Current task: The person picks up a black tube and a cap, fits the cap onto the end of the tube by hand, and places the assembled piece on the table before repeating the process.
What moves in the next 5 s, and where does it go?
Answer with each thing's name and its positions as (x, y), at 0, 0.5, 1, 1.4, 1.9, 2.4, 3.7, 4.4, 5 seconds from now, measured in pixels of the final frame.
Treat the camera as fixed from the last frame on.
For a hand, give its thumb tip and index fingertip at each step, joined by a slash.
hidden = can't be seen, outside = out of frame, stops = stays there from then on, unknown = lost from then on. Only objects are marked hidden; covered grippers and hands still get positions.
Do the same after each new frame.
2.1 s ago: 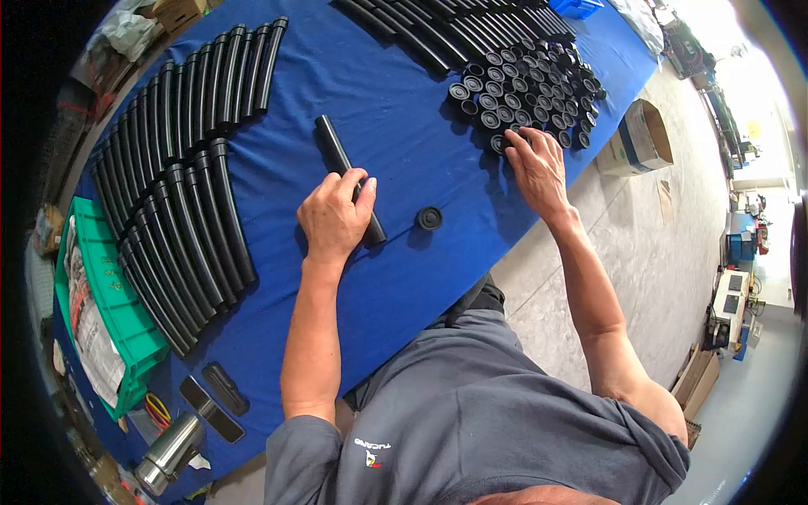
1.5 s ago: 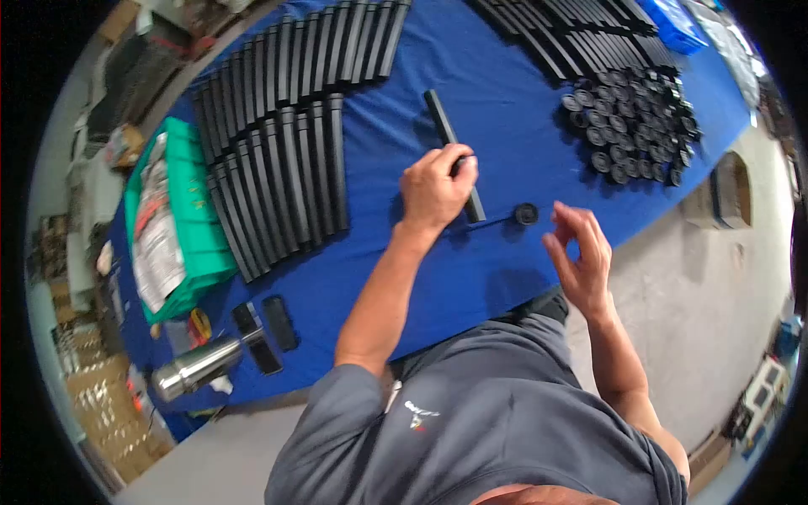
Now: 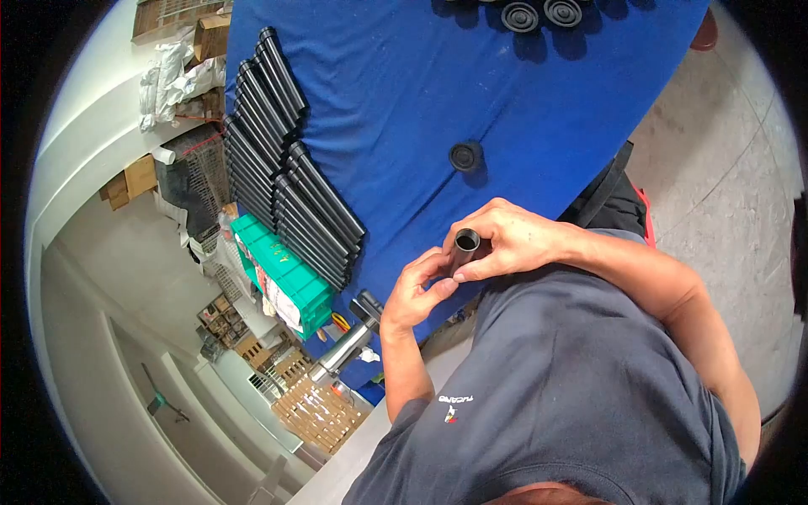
black plastic tube: (461, 254) (461, 251) (449, 253) (427, 253) (444, 243) (451, 256) (449, 255) (447, 249) (443, 255)
left hand: (457, 282)/(460, 263) (464, 282)/(458, 254) (454, 282)/(450, 254) (414, 257)/(425, 250) (449, 254)/(428, 237) (444, 275)/(448, 255) (452, 279)/(445, 252) (440, 266)/(441, 239) (437, 267)/(448, 253)
right hand: (462, 280)/(456, 257) (459, 277)/(452, 254) (457, 282)/(436, 233) (459, 264)/(435, 238) (459, 261)/(436, 232) (461, 270)/(449, 246) (458, 268)/(445, 243) (457, 259)/(444, 231) (457, 257)/(446, 234)

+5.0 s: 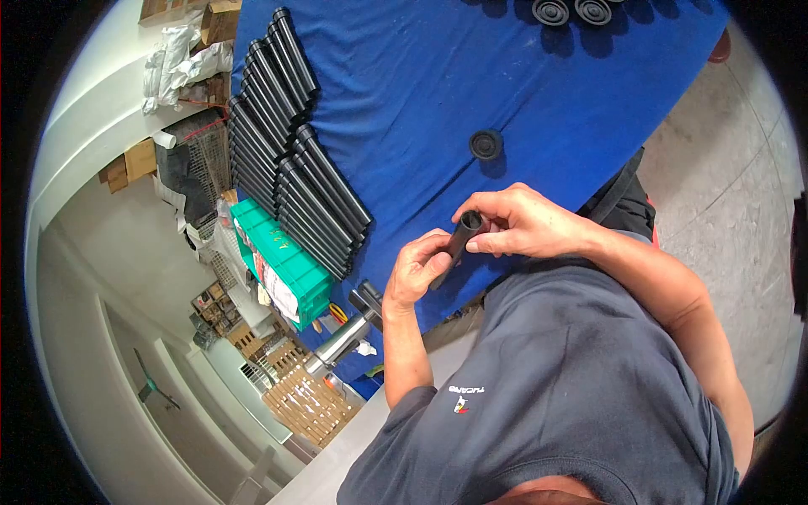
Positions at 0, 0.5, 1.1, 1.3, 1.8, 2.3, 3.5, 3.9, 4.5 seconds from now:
black plastic tube: (456, 246) (457, 239) (457, 234) (457, 235) (432, 194) (355, 164) (365, 162) (373, 159) (380, 155)
round black cap: (485, 145) (485, 145) (485, 145) (485, 145) (485, 145) (471, 155) (478, 122) (482, 123) (486, 124)
left hand: (449, 258)/(459, 245) (458, 264)/(459, 239) (460, 257)/(460, 235) (457, 258)/(458, 237) (413, 211)/(396, 199) (370, 163)/(382, 144) (390, 157)/(377, 140) (394, 153)/(388, 138) (401, 148)/(398, 137)
right hand: (473, 247)/(462, 224) (471, 244)/(460, 224) (468, 235)/(457, 225) (469, 235)/(459, 226) (480, 220)/(478, 187) (444, 173)/(429, 109) (436, 161)/(434, 127) (438, 160)/(436, 128) (444, 162)/(438, 132)

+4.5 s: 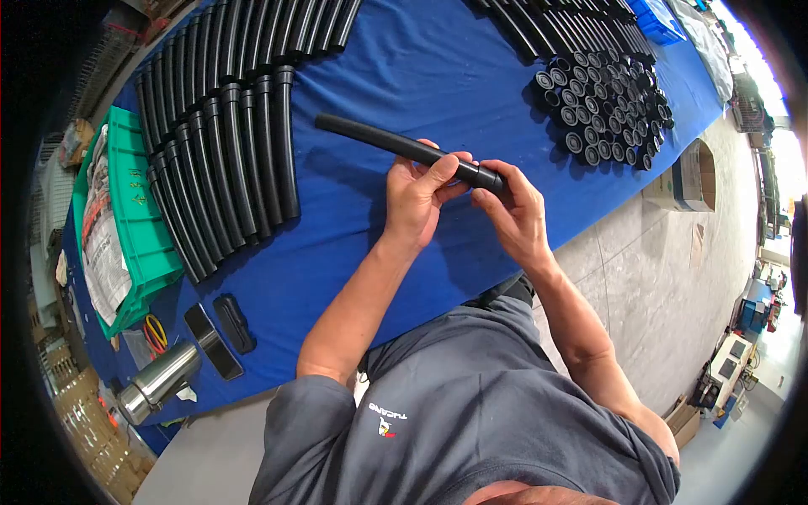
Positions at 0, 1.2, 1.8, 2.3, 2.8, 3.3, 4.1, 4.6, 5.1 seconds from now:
black plastic tube: (409, 149) (437, 169) (433, 165) (437, 167) (433, 165) (433, 166) (434, 168) (436, 165) (427, 165)
round black cap: (492, 182) (496, 217) (494, 210) (495, 213) (492, 211) (491, 215) (493, 212) (496, 212) (499, 215)
left hand: (450, 157)/(439, 147) (427, 157)/(424, 140) (427, 157)/(424, 139) (436, 162)/(428, 145) (431, 159)/(428, 141) (436, 165)/(430, 147) stops
right hand: (477, 190)/(483, 166) (476, 218)/(486, 190) (474, 211)/(483, 186) (478, 212)/(480, 192) (474, 210)/(481, 185) (474, 211)/(476, 199) (477, 214)/(484, 190) (480, 215)/(485, 191) (472, 217)/(481, 193)

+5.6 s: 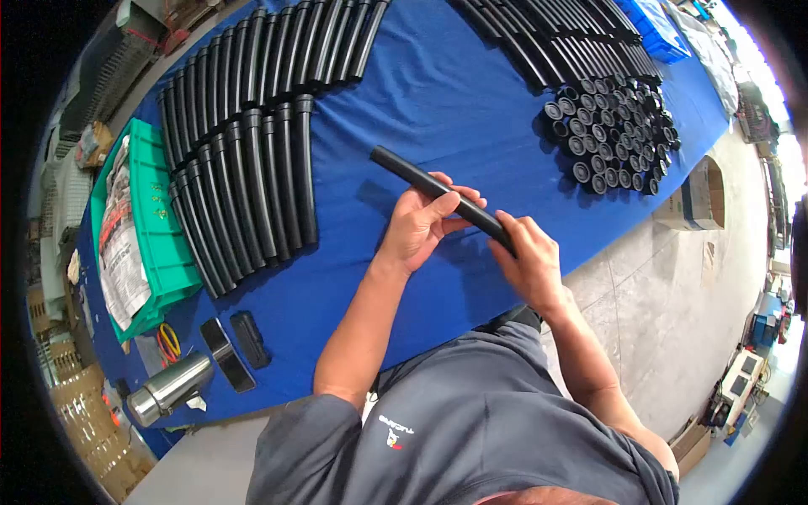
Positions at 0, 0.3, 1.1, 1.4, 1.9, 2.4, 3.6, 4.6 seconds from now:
black plastic tube: (446, 197) (447, 197) (442, 200) (444, 198) (448, 198) (458, 202) (460, 205) (454, 200)
right hand: (491, 242)/(498, 217) (491, 240)/(502, 211) (496, 252)/(489, 241) (492, 254)/(492, 240) (491, 247)/(498, 215) (684, 450)/outside (668, 419)/(606, 487) (501, 247)/(515, 205)

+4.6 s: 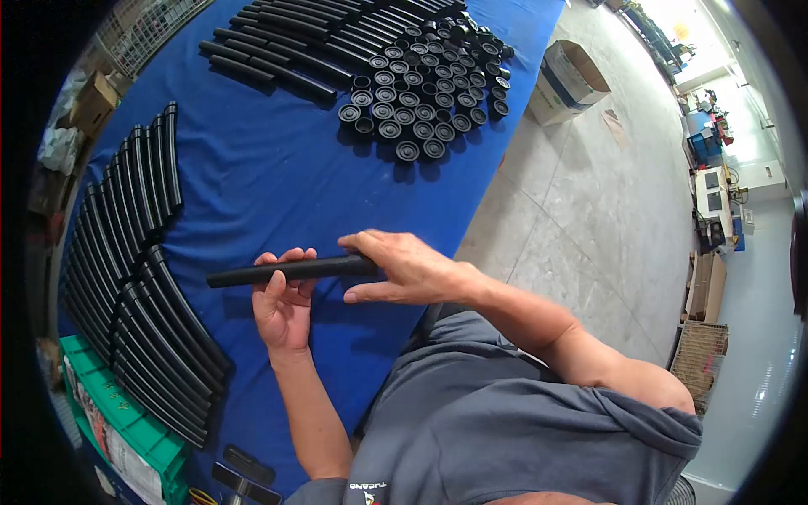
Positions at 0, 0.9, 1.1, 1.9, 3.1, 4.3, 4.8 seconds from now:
right hand: (351, 287)/(346, 238) (342, 287)/(339, 256) (348, 289)/(342, 259) (351, 297)/(343, 271) (345, 287)/(346, 272) (345, 284)/(340, 258) (346, 285)/(336, 253)

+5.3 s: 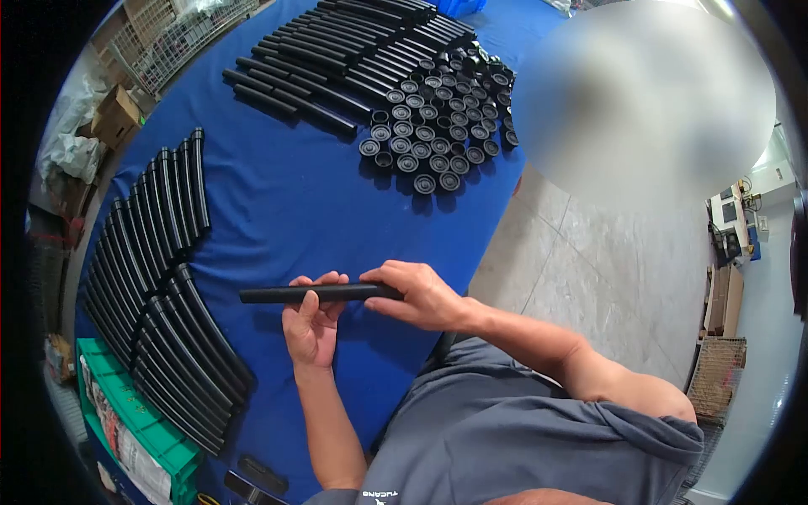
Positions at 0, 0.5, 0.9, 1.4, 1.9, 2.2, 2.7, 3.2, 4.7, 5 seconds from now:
black plastic tube: (321, 294) (322, 295) (355, 297) (317, 304) (224, 310) (219, 313) (226, 309) hidden hidden hidden
round black cap: (390, 292) (394, 291) (411, 263) (316, 257) (201, 252) (195, 258) (203, 247) hidden hidden hidden
black plastic tube: (264, 100) (264, 100) (264, 100) (264, 100) (264, 100) (264, 100) (264, 100) (266, 104) (280, 156) (267, 171)
black plastic tube: (316, 110) (316, 110) (316, 110) (316, 110) (316, 110) (316, 110) (316, 110) (320, 114) (300, 129) (287, 146)
left hand: (311, 293)/(307, 280) (310, 299)/(306, 281) (314, 312)/(293, 277) (330, 323)/(307, 305) (224, 295)/(202, 294) (219, 298)/(197, 296) (219, 255)/(194, 250) (323, 116)/(318, 91) (316, 127)/(299, 109) (300, 141)/(292, 136)
right hand: (371, 304)/(366, 281) (370, 302)/(364, 286) (397, 281)/(387, 274) (324, 282)/(310, 281) (301, 225)/(287, 220) (301, 221)/(287, 219) (308, 242)/(307, 249) (315, 253)/(317, 259) (344, 298)/(342, 301) (343, 291)/(340, 298)

